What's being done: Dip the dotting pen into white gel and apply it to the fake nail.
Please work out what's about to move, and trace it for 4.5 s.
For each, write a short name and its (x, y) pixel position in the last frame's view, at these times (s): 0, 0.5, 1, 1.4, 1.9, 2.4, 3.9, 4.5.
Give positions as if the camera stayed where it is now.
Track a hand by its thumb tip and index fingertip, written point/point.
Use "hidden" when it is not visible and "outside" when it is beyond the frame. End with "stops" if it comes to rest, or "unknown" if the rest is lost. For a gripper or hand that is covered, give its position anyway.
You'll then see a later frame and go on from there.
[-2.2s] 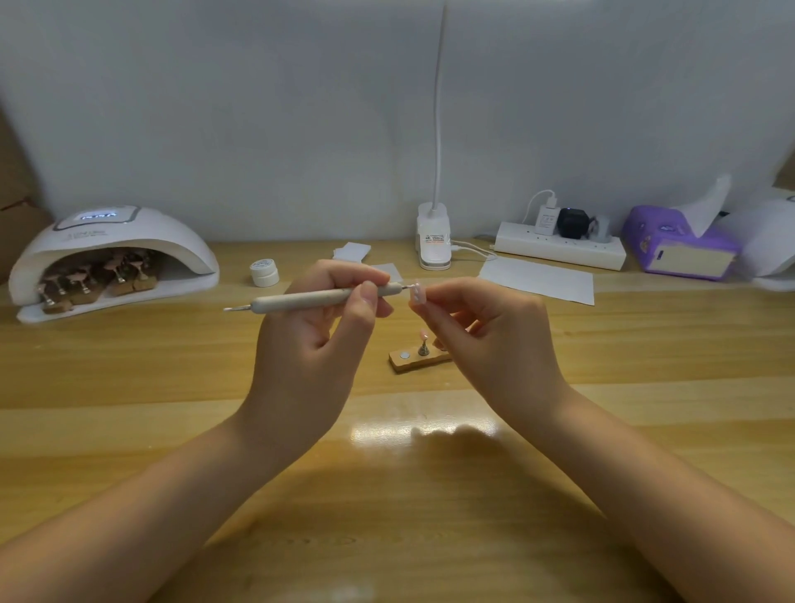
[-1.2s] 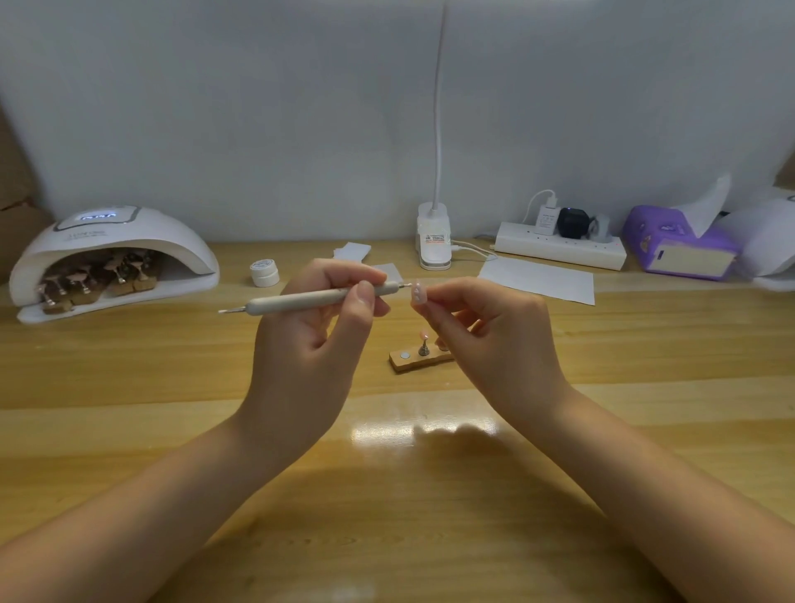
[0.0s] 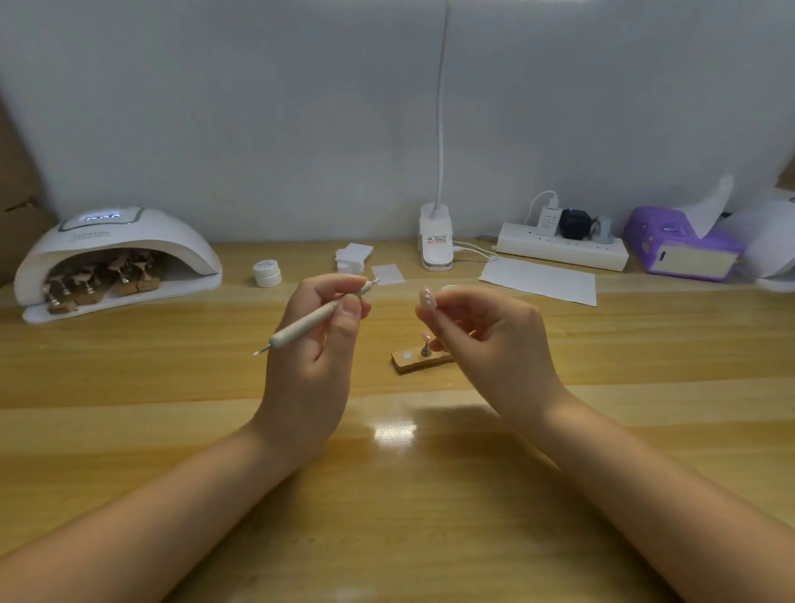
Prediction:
white dotting pen: (318, 317) (321, 323) (319, 323) (320, 325) (322, 321) (318, 256) (308, 260) (304, 278)
pink fake nail on metal peg: (427, 300) (403, 348) stops
open jar of white gel: hidden (510, 313) (510, 313) (510, 313) (511, 307) (416, 303) (400, 313) (453, 297)
left hand: (353, 295)/(366, 282) (350, 307)/(366, 303) (349, 309)/(367, 306) (350, 312)/(367, 307) (356, 306)/(373, 309) (377, 255)/(383, 269) (330, 231)/(360, 272) (313, 243)/(333, 281)
right hand: (423, 307)/(418, 305) (402, 348)/(400, 347) (416, 326)/(438, 331) (505, 318)/(550, 257) (499, 305)/(542, 251) (403, 331)/(439, 229) (387, 339)/(423, 239) (436, 315)/(477, 238)

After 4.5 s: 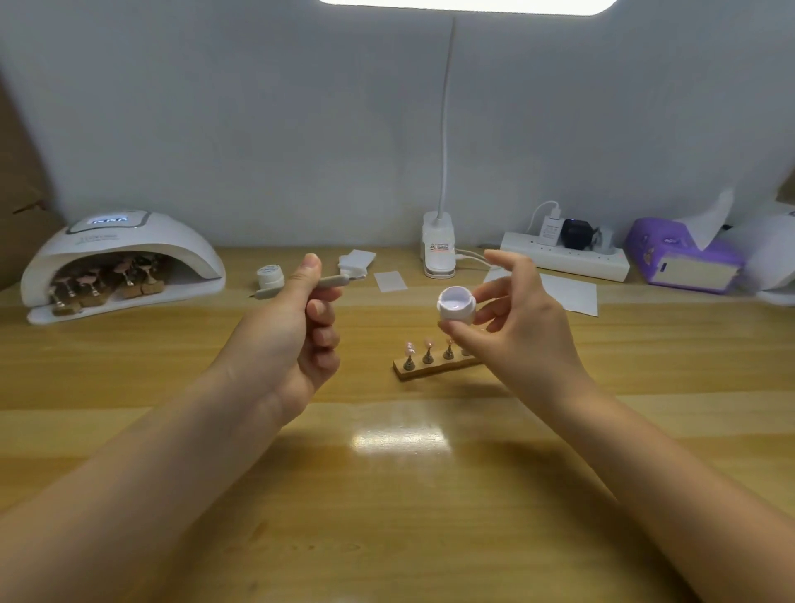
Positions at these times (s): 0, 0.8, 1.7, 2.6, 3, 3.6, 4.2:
white dotting pen: (308, 285) (304, 301) (299, 322) (317, 330) (322, 338) (328, 354) (332, 354)
pink fake nail on metal peg: (427, 353) (427, 353) (428, 348) (430, 342) (418, 352) (416, 339) (413, 342)
open jar of white gel: (456, 306) (518, 327) stops
left hand: (318, 250)/(337, 288) (318, 274)/(334, 299) (311, 305)/(351, 319) (378, 317)/(382, 326) (375, 322)/(381, 327) (378, 327)/(389, 324) (384, 328)/(397, 327)
right hand: (439, 323)/(480, 248) (508, 314)/(520, 289) (426, 346)/(429, 345) (424, 348)/(422, 347) (415, 356)/(414, 359) (414, 341)/(414, 343) (411, 342)/(406, 343)

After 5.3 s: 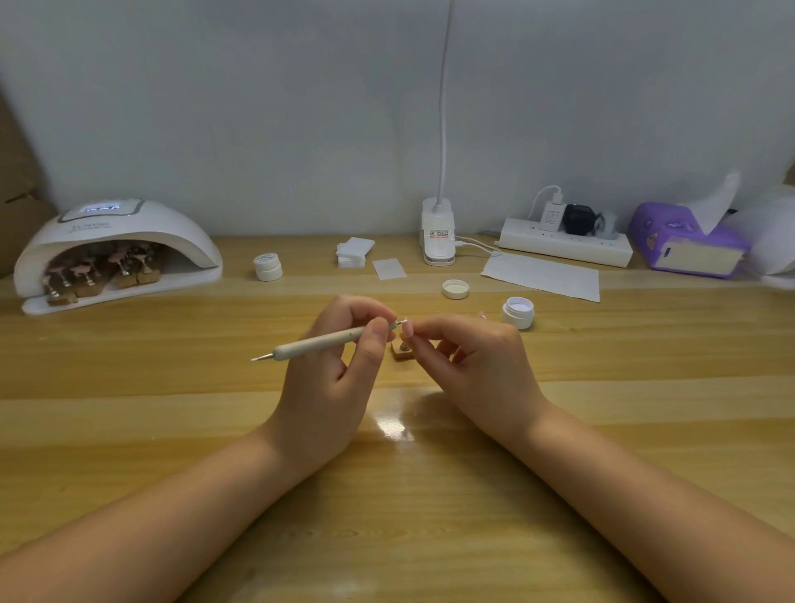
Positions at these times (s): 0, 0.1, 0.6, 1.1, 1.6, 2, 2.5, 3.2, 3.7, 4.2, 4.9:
pink fake nail on metal peg: (409, 329) (409, 330) (408, 328) (411, 328) (410, 327) (410, 327) (413, 324) (412, 326) (412, 326) (419, 317) (426, 334)
right hand: (409, 333)/(401, 328) (409, 334)/(401, 329) (408, 333)/(402, 334) (408, 331)/(403, 330) (409, 333)/(402, 330) (410, 332)/(406, 328) (413, 330)/(408, 324) (412, 334)/(407, 325) (412, 334)/(405, 323) (415, 329)/(412, 318) (426, 333)/(421, 336)

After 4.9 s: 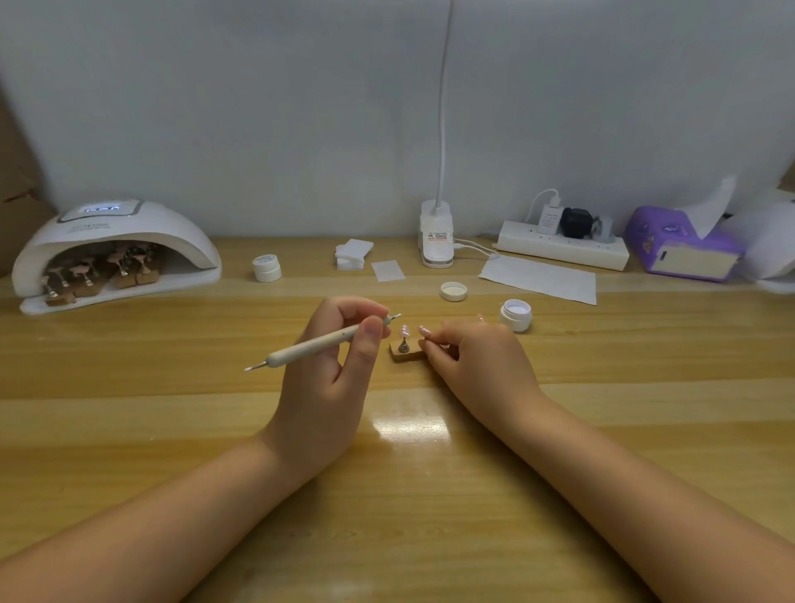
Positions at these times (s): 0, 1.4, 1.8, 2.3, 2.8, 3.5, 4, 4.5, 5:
white dotting pen: (325, 341) (317, 309) (321, 269) (321, 265) (306, 256) (307, 268) (306, 264) (318, 299) (317, 313)
open jar of white gel: (515, 315) (473, 282) (416, 300) (409, 305) (405, 305) (400, 311) (408, 309) (517, 311) (518, 314)
left hand: (379, 316)/(386, 311) (379, 292)/(391, 292) (391, 269)/(387, 271) (387, 271)/(382, 275) (362, 253)/(367, 263) (345, 236)/(343, 271) (339, 237)/(336, 254) (355, 289)/(358, 284) (351, 296)/(351, 297)
right hand: (425, 335)/(419, 338) (458, 305)/(496, 217) (403, 332)/(429, 220) (397, 340)/(417, 233) (394, 337)/(421, 234) (381, 338)/(425, 237) (390, 330)/(438, 241) (505, 315)/(547, 269) (496, 301)/(509, 283)

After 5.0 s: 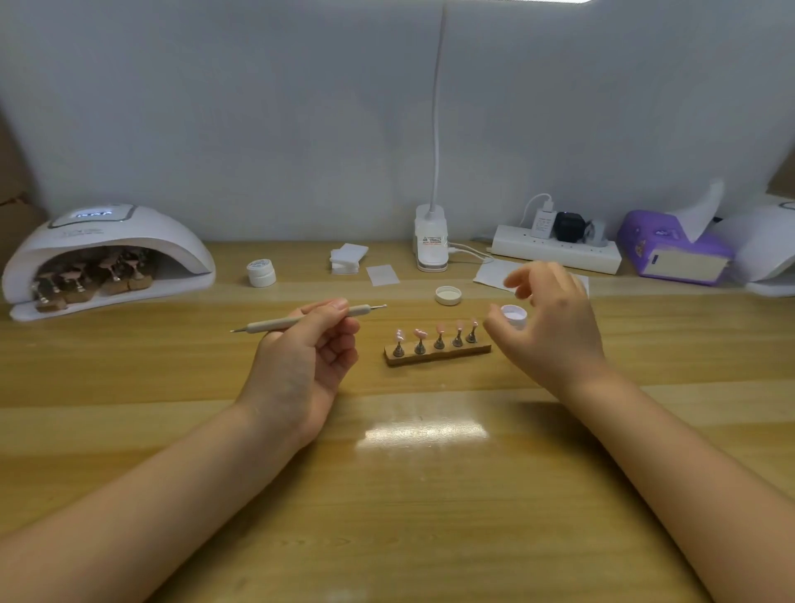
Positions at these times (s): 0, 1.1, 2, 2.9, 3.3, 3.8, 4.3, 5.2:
white dotting pen: (311, 318) (308, 328) (301, 310) (306, 310) (306, 310) (292, 302) (308, 308) (306, 306)
pink fake nail on metal peg: (420, 342) (418, 345) (414, 289) (411, 292) (411, 293) (411, 293) (409, 295) (406, 298)
left hand: (345, 301)/(345, 303) (345, 313)/(346, 314) (369, 281)/(380, 279) (373, 288)/(381, 285) (374, 287)/(381, 284) (361, 274)/(372, 272) (375, 286)/(384, 282) (374, 281)/(380, 276)
right hand: (489, 305)/(502, 287) (416, 336)/(418, 340) (406, 299)/(403, 293) (405, 305)/(401, 291) (404, 305)/(403, 289) (404, 304)/(403, 290) (404, 306)/(402, 287) (403, 307)/(398, 295)

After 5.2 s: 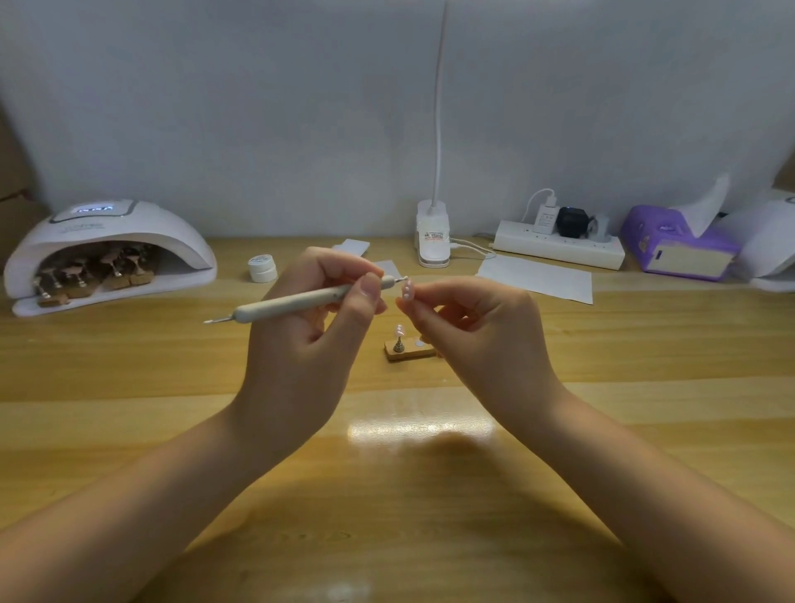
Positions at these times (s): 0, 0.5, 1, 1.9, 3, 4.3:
white dotting pen: (307, 300) (313, 301) (307, 306) (312, 309) (315, 330) (310, 326)
pink fake nail on metal peg: (407, 291) (407, 292) (414, 288) (413, 288) (422, 334) (419, 337)
left hand: (375, 274)/(381, 269) (380, 278)/(384, 272) (375, 280)/(379, 274) (380, 282)/(387, 279) (364, 312)/(369, 311) (357, 308)/(365, 309)
right hand: (404, 301)/(400, 289) (406, 302)/(399, 288) (410, 296)/(405, 289) (408, 298)/(404, 287) (420, 334)/(421, 337) (455, 339)/(482, 343)

